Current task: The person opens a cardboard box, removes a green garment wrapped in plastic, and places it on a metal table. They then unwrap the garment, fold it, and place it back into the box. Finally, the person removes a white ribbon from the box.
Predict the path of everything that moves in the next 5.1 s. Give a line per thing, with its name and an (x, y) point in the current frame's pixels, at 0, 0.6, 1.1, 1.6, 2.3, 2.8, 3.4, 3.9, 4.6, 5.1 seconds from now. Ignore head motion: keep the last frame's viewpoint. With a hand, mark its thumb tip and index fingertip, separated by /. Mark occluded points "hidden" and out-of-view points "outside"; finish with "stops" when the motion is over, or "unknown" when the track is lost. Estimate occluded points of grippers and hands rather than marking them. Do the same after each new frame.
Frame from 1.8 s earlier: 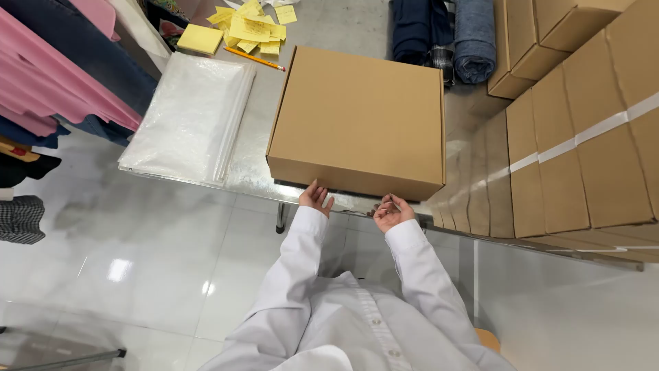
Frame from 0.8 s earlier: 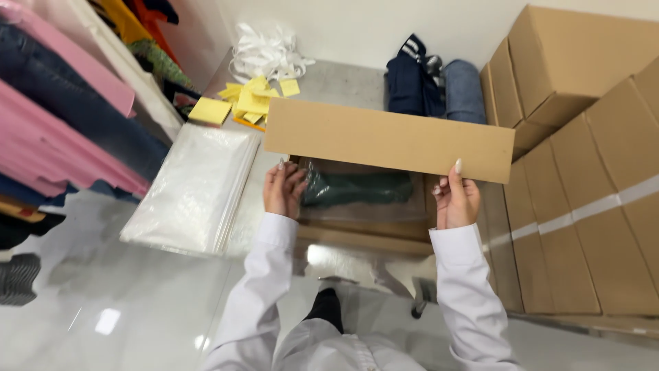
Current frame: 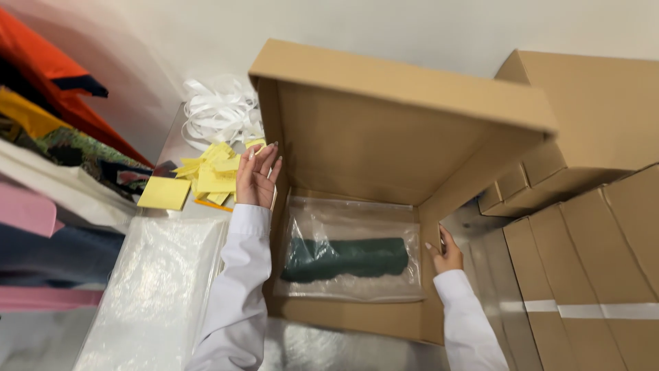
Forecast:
brown cardboard box with hinged lid: (366, 194) (360, 210) (351, 217) (353, 217) stops
clear plastic zip bag: (352, 249) (352, 249) (349, 278) (346, 276) (357, 276) (540, 254) (497, 285) (510, 295) (521, 298) (521, 298)
rolled green garment: (345, 259) (345, 259) (345, 259) (347, 292) (354, 307) (494, 275) (463, 287) (474, 293) stops
left hand: (252, 155)/(257, 148) (269, 161)/(275, 158) (309, 266)/(290, 246) (305, 262)/(277, 245) (297, 255)/(283, 247) (358, 227)/(360, 222) (372, 245)/(373, 247) (347, 239)/(349, 241) (264, 188)/(249, 183) (293, 144)/(283, 154)
right hand: (428, 244)/(441, 224) (425, 266)/(439, 243) (423, 267)/(434, 251) (385, 280)/(401, 251) (389, 281)/(408, 276) (601, 326)/(579, 310) (538, 339)/(543, 348) (531, 328)/outside (420, 255)/(437, 234) (430, 250)/(434, 241)

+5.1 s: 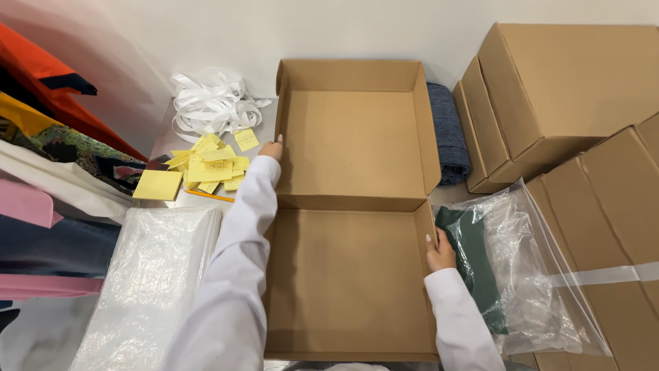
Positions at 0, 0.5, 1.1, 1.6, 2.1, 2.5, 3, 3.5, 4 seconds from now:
brown cardboard box with hinged lid: (353, 206) (361, 206) (353, 289) (350, 320) (351, 327) (355, 322) (352, 303) (357, 298) (356, 226)
left hand: (283, 134)/(275, 145) (271, 181)/(264, 165) (228, 248)/(207, 211) outside outside outside outside (277, 347)/(265, 341) (259, 300)/(266, 290)
right hand: (427, 235)/(431, 226) (431, 231)/(460, 219) (509, 281)/(548, 256) outside outside outside outside/(423, 361) (402, 370)/(427, 362) (476, 356)/(501, 341)

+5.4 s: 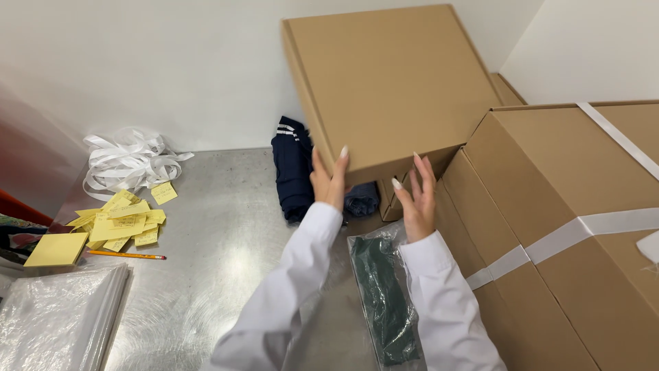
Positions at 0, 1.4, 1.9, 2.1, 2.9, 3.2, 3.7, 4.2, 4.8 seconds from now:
brown cardboard box with hinged lid: (386, 91) (443, 102) stops
clear plastic zip bag: (385, 294) (385, 294) (399, 298) (383, 296) (279, 336) (274, 341) (267, 336) (251, 329) (246, 334)
rolled green garment: (385, 299) (385, 299) (382, 297) (364, 301) (242, 325) (250, 333) (223, 329) (211, 325) (213, 320)
left hand: (348, 152)/(315, 149) (383, 168)/(375, 157) (244, 292)/(262, 288) (198, 339)/(216, 332) (270, 364)/(250, 331) (280, 357)/(260, 338) (156, 360)/(148, 354) (245, 359)/(230, 329) (247, 354)/(230, 324)
right hand: (396, 185)/(419, 156) (453, 214)/(464, 184) (422, 303)/(440, 294) (399, 280)/(403, 274) (313, 313)/(314, 307) (291, 316)/(288, 314) (358, 308)/(365, 292) (346, 328)/(357, 307) (346, 312)/(322, 319)

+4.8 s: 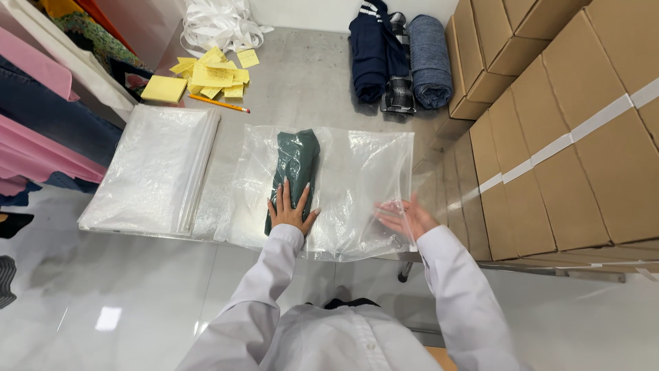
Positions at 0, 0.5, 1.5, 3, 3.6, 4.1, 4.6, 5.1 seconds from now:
rolled green garment: (293, 179) (301, 185) (296, 181) (382, 186) (403, 170) (338, 142) (308, 87) (300, 67)
left hand: (320, 210)/(308, 185) (285, 198)/(270, 183) (260, 204)/(264, 185) (282, 188)/(266, 178) (399, 159)/(394, 164) (351, 121)/(335, 117) (316, 68)/(303, 67) (305, 65)/(286, 46)
right hand: (412, 192)/(385, 199) (356, 208)/(349, 196) (280, 178)/(323, 167) (385, 183)/(395, 171) (403, 168)/(419, 145) (340, 145)/(343, 137) (312, 70)/(317, 71) (310, 71)/(313, 68)

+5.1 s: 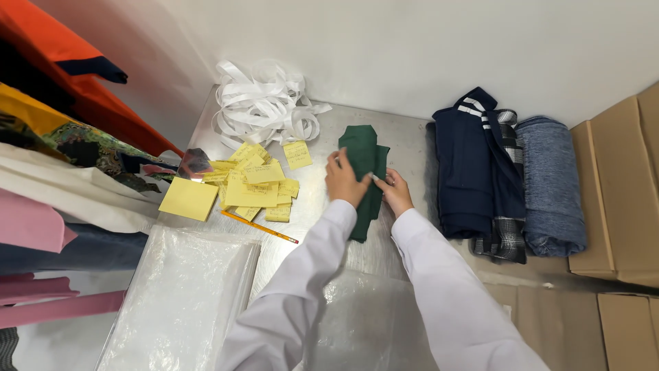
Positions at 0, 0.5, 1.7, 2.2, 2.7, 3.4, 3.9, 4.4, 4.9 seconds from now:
clear plastic zip bag: (366, 325) (366, 325) (366, 325) (366, 325) (366, 325) (377, 345) (380, 343) (375, 344) (382, 326)
rolled green garment: (361, 177) (355, 175) (381, 182) (359, 151) (350, 142) stops
left hand: (369, 177)/(345, 150) (348, 182)/(341, 162) (383, 197)/(385, 185) (360, 164)/(341, 151) (359, 193)/(332, 173) (369, 311)/(371, 298) (373, 324)/(375, 303) (327, 291)/(316, 263) (382, 327)/(373, 297)
right hand: (372, 178)/(375, 169) (379, 183)/(378, 180) (405, 189)/(411, 185) (393, 199)/(402, 190) (400, 195)/(406, 186) (441, 340)/(448, 317) (376, 339)/(369, 316) (457, 319)/(473, 296) (460, 288)/(479, 271)

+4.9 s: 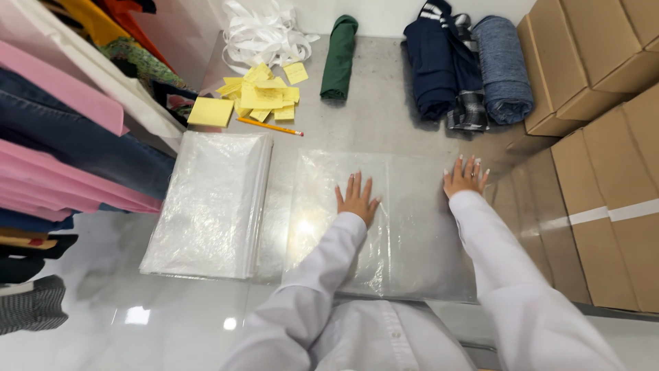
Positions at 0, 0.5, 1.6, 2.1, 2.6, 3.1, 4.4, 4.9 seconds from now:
clear plastic zip bag: (383, 222) (388, 222) (387, 232) (391, 233) (396, 233) (421, 223) (433, 231) (435, 230)
left hand: (380, 198)/(371, 179) (360, 199)/(349, 179) (315, 276)/(303, 256) (309, 267)/(278, 253) (348, 240)/(344, 238) (464, 258)/(462, 247) (414, 236)/(405, 215) (416, 237)/(405, 215)
right hand: (444, 170)/(459, 156) (434, 217)/(447, 198) (459, 294)/(464, 272) (377, 273)/(373, 252) (439, 250)/(438, 239) (484, 238)/(469, 239) (476, 254)/(488, 249) (451, 267)/(455, 242)

